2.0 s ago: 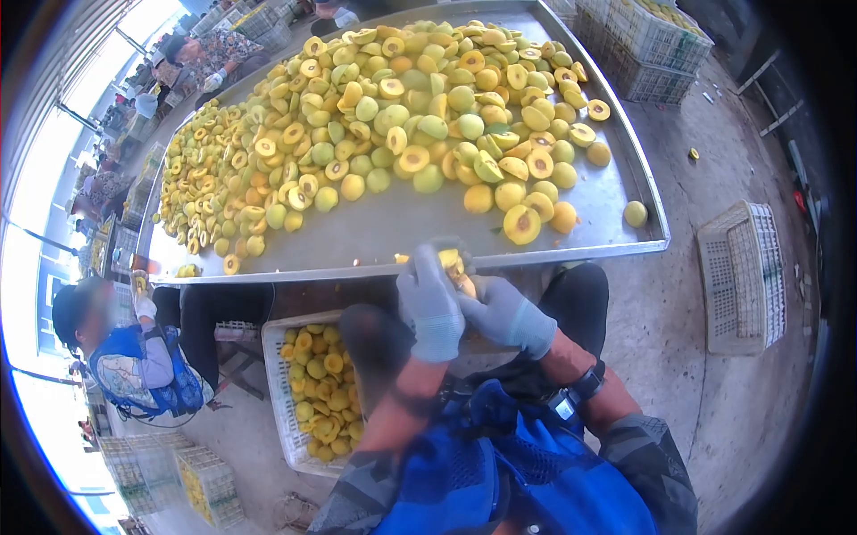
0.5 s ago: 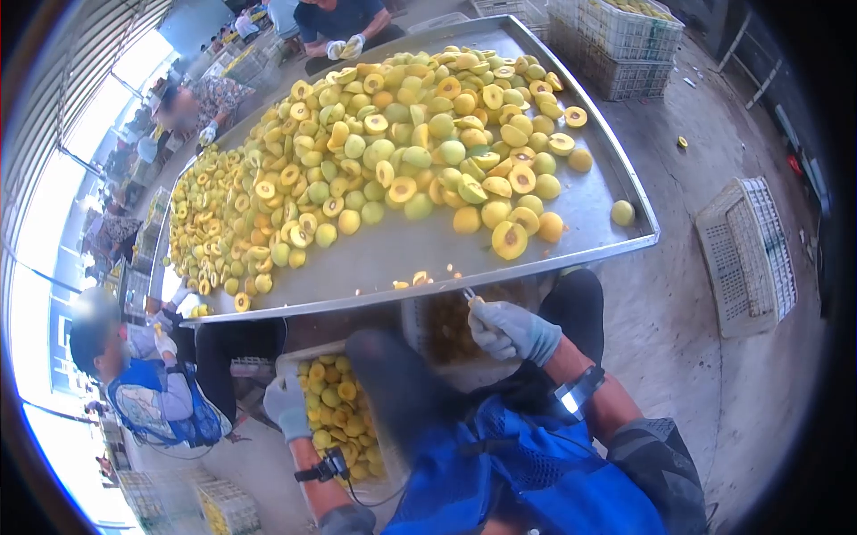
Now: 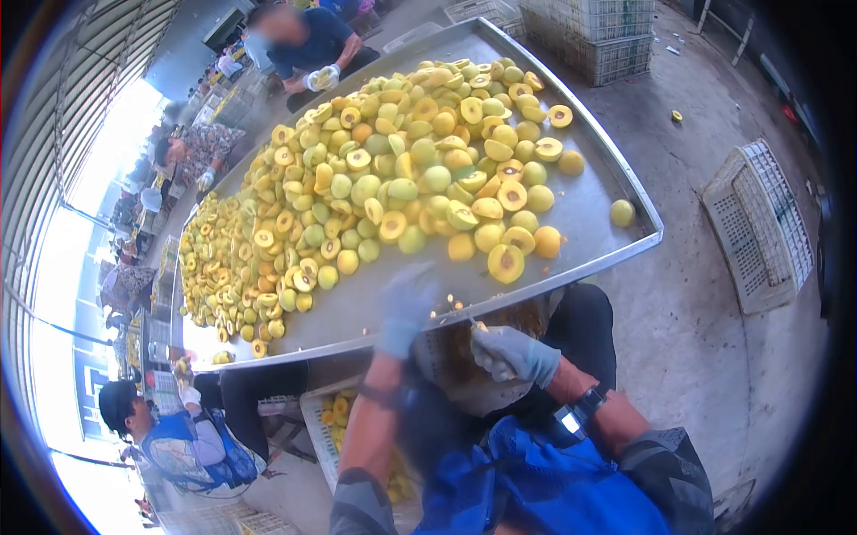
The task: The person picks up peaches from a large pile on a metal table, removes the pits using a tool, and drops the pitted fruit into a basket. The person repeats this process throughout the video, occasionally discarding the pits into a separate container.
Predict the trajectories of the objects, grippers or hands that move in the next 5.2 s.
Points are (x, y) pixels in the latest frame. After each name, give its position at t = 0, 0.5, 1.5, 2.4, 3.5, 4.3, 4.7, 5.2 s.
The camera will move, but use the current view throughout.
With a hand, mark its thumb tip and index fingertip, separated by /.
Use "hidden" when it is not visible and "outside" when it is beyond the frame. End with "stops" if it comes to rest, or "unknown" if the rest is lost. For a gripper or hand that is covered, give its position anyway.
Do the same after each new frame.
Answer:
pitting knife with wooden handle: (478, 325) (479, 317) (436, 321) (434, 340) (455, 341) (460, 352) (489, 338) (510, 322)
yellow peach half: (461, 246) (455, 249) (415, 318) (418, 327) (415, 320) hidden hidden hidden
left hand: (433, 282)/(431, 266) (463, 255)/(453, 234) (395, 313)/(418, 296) (381, 313)/(418, 303) (417, 315)/(410, 303) (361, 373)/(367, 364) (461, 271)/(469, 273) (513, 263)/(495, 260)
right hand: (479, 328)/(479, 355) (476, 327)/(476, 345) (433, 333)/(436, 336) (428, 352)/(432, 358) (463, 327)/(468, 367) (456, 342)/(460, 373) (483, 321)/(484, 358) (523, 302)/(499, 345)

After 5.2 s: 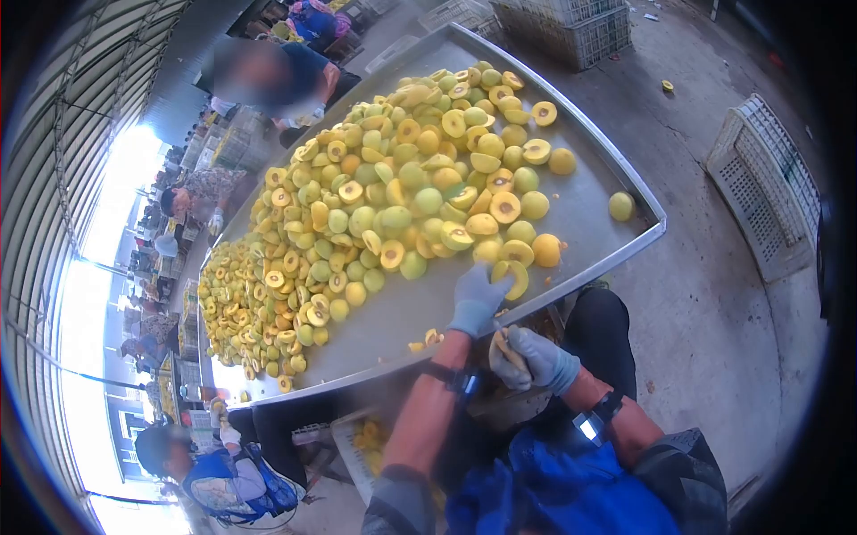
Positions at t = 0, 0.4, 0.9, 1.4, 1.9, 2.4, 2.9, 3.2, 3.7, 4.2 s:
pitting knife with wooden handle: (506, 346) (513, 335) (468, 342) (457, 335) (462, 349) (445, 350) (447, 350) (447, 357) (446, 371) (442, 383)
large yellow peach half: (510, 278) (504, 287) (433, 338) (443, 352) (428, 343) (426, 345) (428, 342) (426, 346) (434, 352) (437, 355)
left hand: (513, 278)/(495, 276) (504, 285)/(491, 274) (428, 337)/(433, 314) (449, 350)/(433, 331) (445, 353)/(417, 331) (397, 340)/(417, 326) (402, 338)/(423, 326) (401, 340)/(419, 323) (403, 339)/(431, 331) (395, 337)/(435, 331)
right hand: (516, 326)/(499, 369) (525, 319)/(502, 358) (466, 352)/(464, 353) (450, 340)/(456, 333) (457, 367)/(459, 349) (445, 362)/(447, 349) (444, 363)/(450, 357) (440, 366)/(449, 366) (438, 378)/(441, 400) (449, 375)/(467, 404)

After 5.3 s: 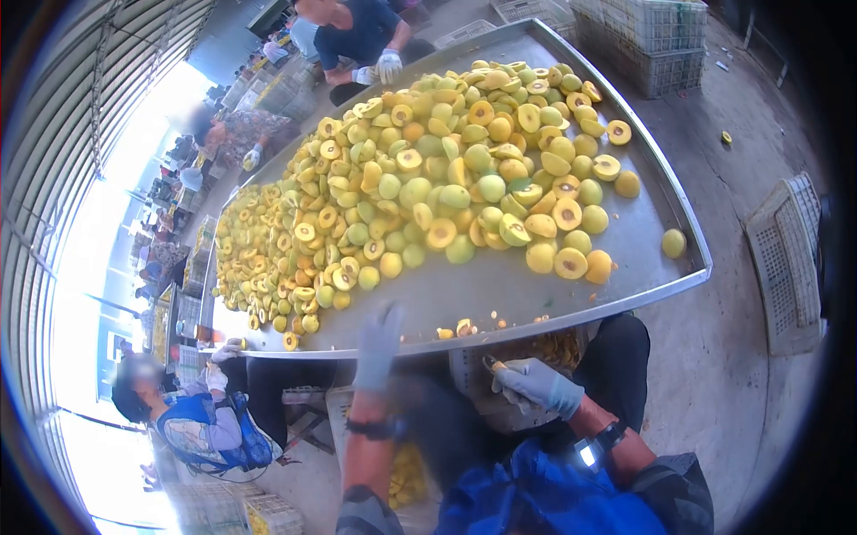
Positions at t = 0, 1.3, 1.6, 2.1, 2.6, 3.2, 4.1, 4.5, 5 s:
pitting knife with wooden handle: (495, 366) (499, 348) (502, 340) (499, 340) (492, 355) (497, 370) (509, 353) (518, 349) (514, 337)
golden peach half: hidden (453, 313) (480, 322) (483, 328) (483, 336) (476, 337) hidden hidden hidden
greenish peach half: (459, 249) (459, 249) (459, 249) (459, 249) (459, 249) (459, 249) (459, 249) (476, 307) (475, 335)
left hand: (397, 310)/(394, 304) (441, 309)/(451, 293) (479, 321)/(481, 303) (449, 314)/(482, 303) (456, 315)/(489, 322) (454, 314)/(484, 318) (470, 298)/(463, 277) (474, 298)/(481, 288) (487, 338)/(476, 315)
right hand: (498, 376)/(494, 390) (507, 343)/(495, 362) (498, 349)/(500, 350) (495, 352)/(500, 350) (485, 362)/(485, 370) (502, 358)/(517, 397) (514, 356)/(509, 383) (521, 352)/(509, 372) (502, 346)/(502, 339)

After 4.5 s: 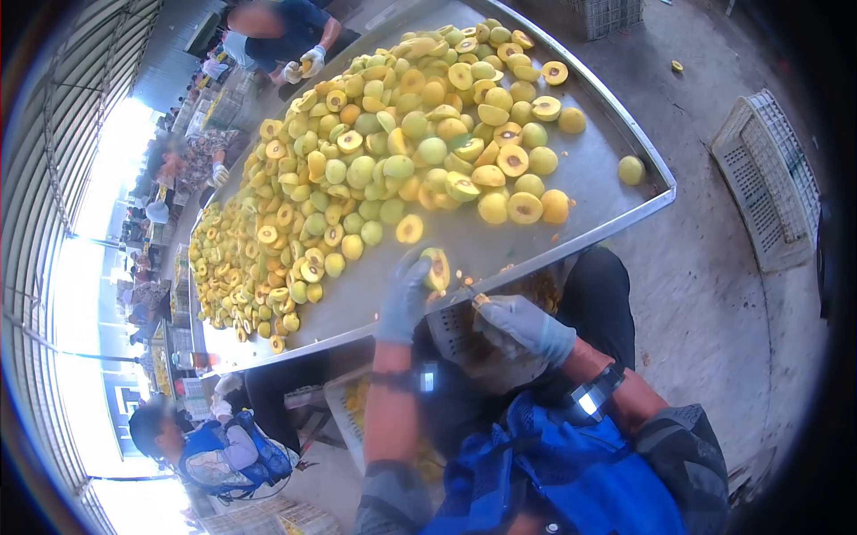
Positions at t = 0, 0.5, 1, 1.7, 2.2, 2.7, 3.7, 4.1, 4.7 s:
pitting knife with wooden handle: (481, 301) (474, 290) (462, 296) (458, 306) (451, 312) (449, 317) (446, 334) (443, 338) (440, 341)
greenish peach half: (435, 269) (437, 297) (447, 305) (434, 303) (426, 305) (423, 310) (420, 326) stops
left hand: (428, 259)/(435, 249) (449, 296)/(432, 275) (458, 306)/(445, 285) (405, 300)/(431, 280) (397, 305)/(423, 284) (401, 309)/(421, 292) (390, 327)/(415, 302) (390, 331)/(414, 306) (388, 317)/(417, 300)
right hand: (484, 303)/(478, 326) (462, 301)/(463, 294) (452, 302)/(462, 295) (449, 316)/(454, 318) (445, 326)/(447, 312) (439, 328)/(446, 325) (434, 348)/(439, 348) (430, 353)/(440, 352) (431, 353)/(439, 373)

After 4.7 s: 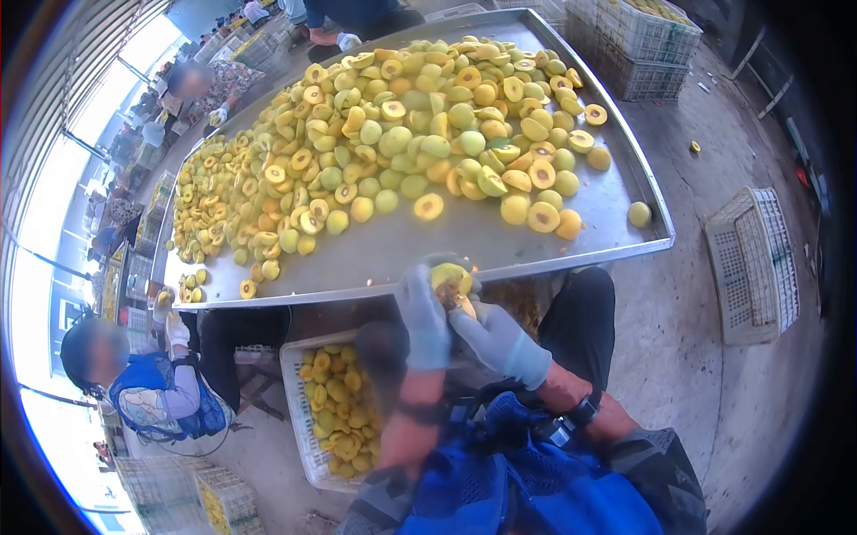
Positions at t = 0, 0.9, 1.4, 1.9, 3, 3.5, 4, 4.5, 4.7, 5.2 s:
pitting knife with wooden handle: (463, 305) (461, 312) (472, 315) (486, 310) (493, 295) (476, 273) (449, 280) (455, 295) (456, 304) (474, 316)
yellow peach half: (428, 206) (428, 206) (428, 206) (428, 206) (438, 211) (413, 246) (427, 268) (442, 273) (448, 282) (408, 280)
left hand: (424, 266)/(453, 259) (438, 268)/(471, 275) (460, 277)/(442, 250) (289, 369)/(292, 366) (443, 205)/(433, 203) (401, 243)/(415, 222) (424, 259)/(426, 238) (398, 253)/(444, 249) (406, 249)/(457, 258) (350, 275)/(389, 258)
right hand: (455, 314)/(452, 339) (459, 322)/(461, 354) (484, 301)/(487, 345) (493, 293)/(484, 329) (496, 286)/(483, 312) (481, 281)/(470, 287) (448, 291)/(450, 295) (450, 304)/(451, 318) (453, 307)/(459, 342) (477, 302)/(491, 346)

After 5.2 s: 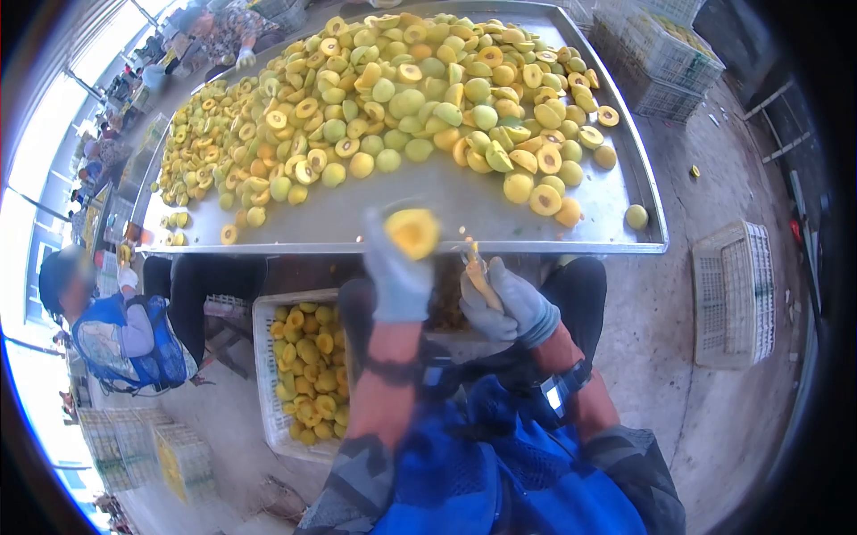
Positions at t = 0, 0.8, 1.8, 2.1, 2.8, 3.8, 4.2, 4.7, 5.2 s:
pitting knife with wooden handle: (478, 277) (468, 265) (483, 248) (492, 247) (503, 227) (457, 274) (460, 262) stops
orange-yellow peach half: (461, 151) (461, 151) (427, 180) (426, 218) (467, 239) (432, 251) (442, 250) (447, 247) (450, 246)
left hand: (351, 219)/(394, 207) (410, 188)/(407, 184) (425, 179)/(427, 169) (425, 224)/(437, 203) (469, 242)/(473, 218) (404, 237)/(432, 221) (410, 231)/(439, 218) (424, 231)/(447, 220) (424, 227)/(453, 222)
right hand: (484, 262)/(491, 311) (469, 264)/(471, 291) (486, 261)/(476, 265) (492, 259)/(479, 250) (491, 239)/(501, 216) (450, 284)/(454, 278) (451, 273)/(457, 271) (451, 270)/(459, 275) (451, 273)/(457, 280)

